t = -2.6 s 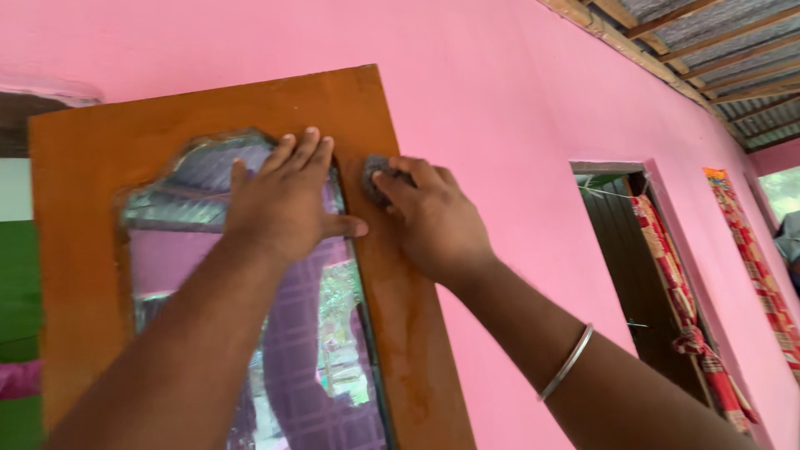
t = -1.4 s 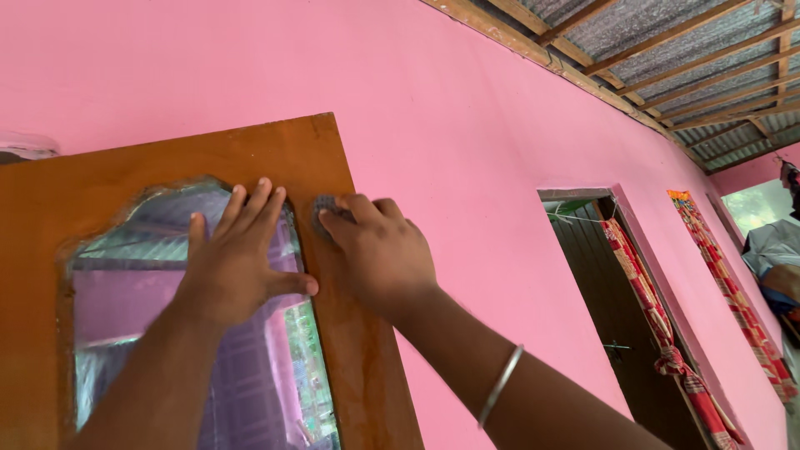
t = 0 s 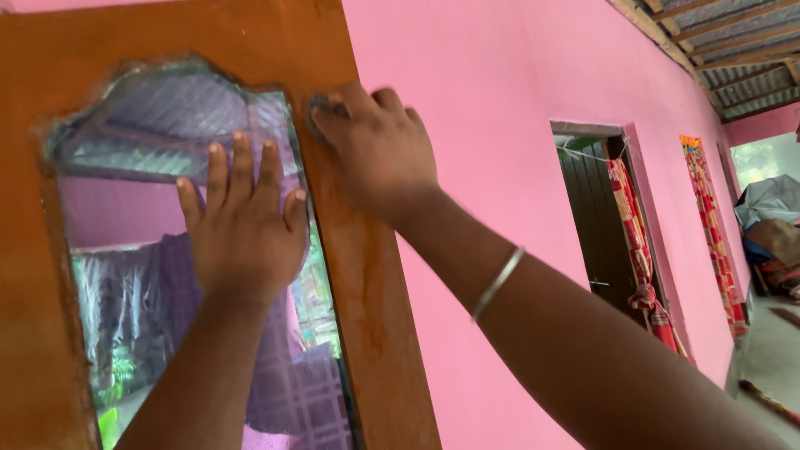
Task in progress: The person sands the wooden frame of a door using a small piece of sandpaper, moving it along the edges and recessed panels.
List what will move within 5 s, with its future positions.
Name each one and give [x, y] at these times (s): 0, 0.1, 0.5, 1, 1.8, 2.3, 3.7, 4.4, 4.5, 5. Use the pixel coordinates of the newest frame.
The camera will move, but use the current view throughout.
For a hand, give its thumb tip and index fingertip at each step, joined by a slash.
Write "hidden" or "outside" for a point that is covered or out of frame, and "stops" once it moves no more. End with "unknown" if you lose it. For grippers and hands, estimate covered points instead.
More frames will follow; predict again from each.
small grey sandpaper pad: [320, 115] [319, 103] [321, 125] [329, 146] [300, 79] [314, 132] [375, 201] [389, 296] [383, 284] [370, 313]
wooden door with mirror panel: [206, 275] [208, 279] [207, 279] [207, 283] [210, 278] [218, 272] [211, 298] [223, 331] stops
left hand: [296, 194]/[269, 144] [297, 192]/[268, 143] [297, 191]/[267, 142] [302, 197]/[274, 147] [307, 197]/[277, 146] [307, 197]/[279, 147] [305, 206]/[274, 156] [341, 333]/[329, 286] stops
right hand: [345, 146]/[319, 117] [344, 137]/[315, 106] [345, 157]/[317, 126] [353, 180]/[326, 152] [324, 116]/[302, 102] [333, 174]/[314, 151] [407, 231]/[376, 202] [414, 330]/[381, 295] [410, 319]/[379, 286] [397, 350]/[366, 317]

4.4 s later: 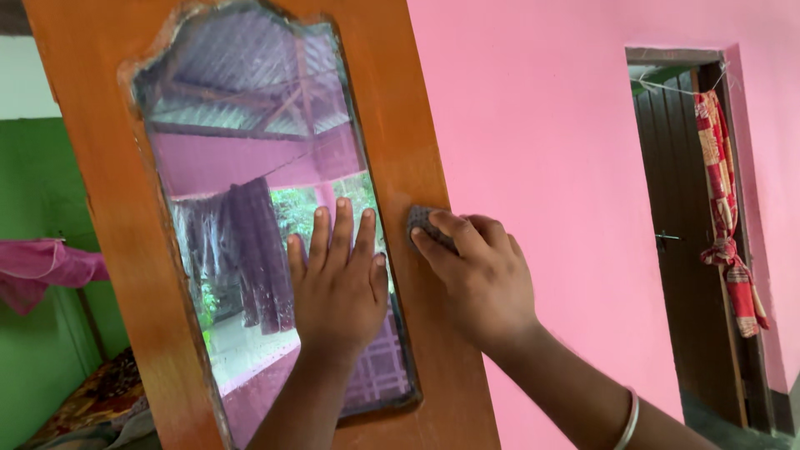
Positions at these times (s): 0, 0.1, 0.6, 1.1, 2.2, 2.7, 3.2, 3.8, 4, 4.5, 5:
small grey sandpaper pad: [426, 226] [420, 215] [407, 242] [397, 205] [404, 267] [415, 284] [416, 267] [420, 300] [413, 281] [424, 316] [453, 308]
wooden door with mirror panel: [275, 250] [277, 255] [277, 251] [276, 252] [278, 276] [273, 279] [275, 281] [276, 281] [281, 279] [275, 284] [280, 290]
left hand: [380, 259]/[368, 215] [377, 261]/[367, 217] [378, 264]/[366, 220] [379, 267]/[367, 223] [378, 264]/[368, 219] [376, 265]/[367, 221] [379, 265]/[369, 223] [379, 269]/[368, 223] [380, 267]/[370, 223] [379, 276]/[368, 230] [388, 298]/[373, 252]
right hand: [449, 260]/[418, 225] [445, 249]/[417, 216] [432, 276]/[404, 245] [415, 245]/[393, 214] [416, 303]/[395, 272] [423, 318]/[405, 287] [434, 313]/[406, 270] [430, 337]/[408, 304] [429, 320]/[405, 286] [444, 354]/[416, 319] [474, 344]/[443, 304]

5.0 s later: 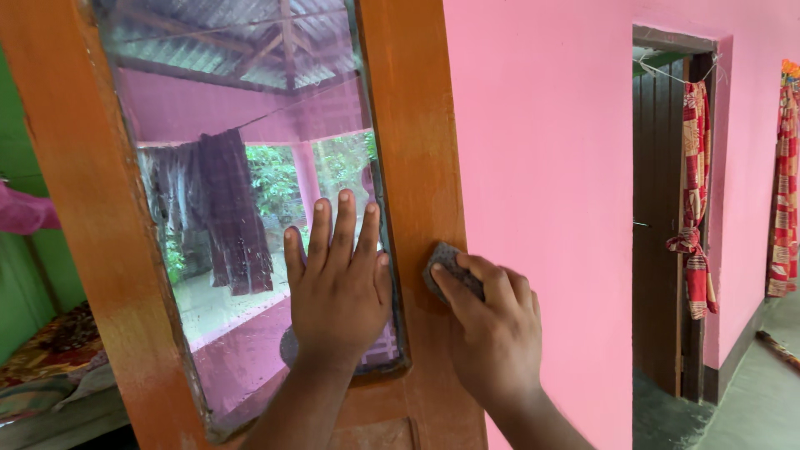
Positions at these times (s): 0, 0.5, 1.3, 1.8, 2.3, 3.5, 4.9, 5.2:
small grey sandpaper pad: [448, 271] [457, 229] [423, 289] [420, 293] [424, 327] [461, 295] [446, 376] [434, 327]
wooden door with mirror panel: [269, 238] [265, 247] [270, 256] [271, 262] [271, 268] [286, 304] stops
left hand: [381, 256]/[370, 207] [379, 260]/[370, 211] [386, 283]/[378, 236] [386, 285]/[379, 238] [385, 290]/[378, 242] [379, 288]/[373, 241] [381, 270]/[376, 220] [382, 271]/[377, 220]
right hand: [464, 308]/[439, 266] [469, 257]/[452, 225] [436, 327]/[411, 293] [436, 328]/[410, 299] [439, 361]/[413, 330] [481, 324]/[455, 295] [433, 395]/[427, 368] [427, 363]/[420, 329]

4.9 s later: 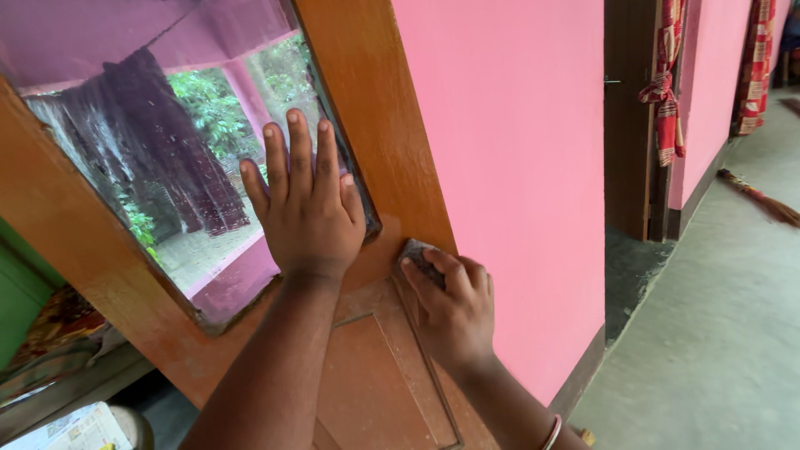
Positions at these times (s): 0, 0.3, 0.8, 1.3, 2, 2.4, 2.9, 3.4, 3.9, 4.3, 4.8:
small grey sandpaper pad: [420, 260] [402, 220] [394, 219] [404, 230] [395, 253] [407, 228] [412, 206] [401, 211] [402, 210] [396, 212] [388, 216]
wooden door with mirror panel: [256, 225] [253, 225] [257, 226] [256, 222] [273, 214] [294, 189] [309, 178] [309, 177] [316, 178] stops
left hand: [342, 175]/[324, 123] [344, 176]/[326, 122] [342, 174]/[324, 122] [344, 174]/[327, 121] [367, 215]/[407, 165] [370, 167]/[402, 104] [374, 171]/[415, 116] [372, 170]/[409, 112] [372, 169]/[407, 114] [372, 166]/[407, 110] [380, 167]/[417, 110]
right hand: [411, 278]/[401, 257] [402, 253]/[390, 224] [402, 255]/[382, 222] [403, 265]/[389, 230] [394, 288]/[383, 249] [402, 253]/[405, 218] [405, 227]/[409, 194] [396, 239]/[396, 201] [396, 247]/[399, 202] [391, 253]/[393, 206] [383, 252]/[383, 212]

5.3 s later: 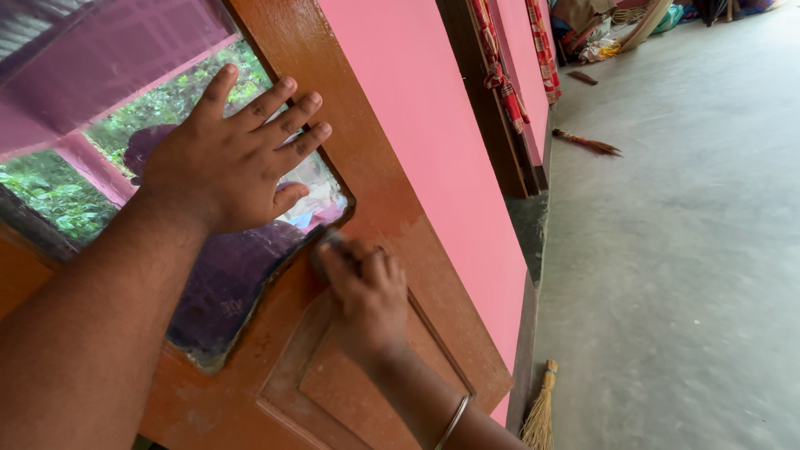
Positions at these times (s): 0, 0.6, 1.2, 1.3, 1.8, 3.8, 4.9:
small grey sandpaper pad: [330, 249] [349, 230] [328, 267] [313, 289] [306, 300] [228, 384] [199, 380]
wooden door with mirror panel: [244, 225] [249, 228] [245, 235] [244, 240] [254, 249] hidden [288, 285]
right hand: [337, 291]/[322, 251] [353, 261]/[342, 225] [336, 302]/[320, 262] [324, 326]/[303, 290] [311, 341]/[291, 305] [251, 405]/[212, 392] [227, 404]/[185, 390]

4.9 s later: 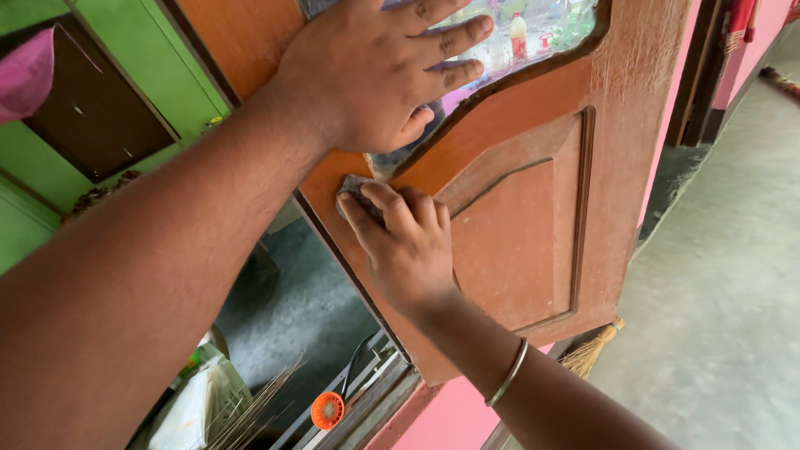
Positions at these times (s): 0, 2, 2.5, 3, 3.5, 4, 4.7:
small grey sandpaper pad: [358, 196] [342, 223] [354, 220] [359, 233] [359, 218] [365, 206] [391, 188]
wooden door with mirror panel: [462, 131] [463, 149] [455, 138] [446, 127] [437, 116] [434, 116] [426, 106]
right hand: [375, 229]/[347, 200] [353, 250]/[328, 228] [357, 246]/[338, 222] [356, 250]/[346, 231] [367, 251]/[345, 221] [372, 231]/[354, 206] [395, 211]/[380, 180]

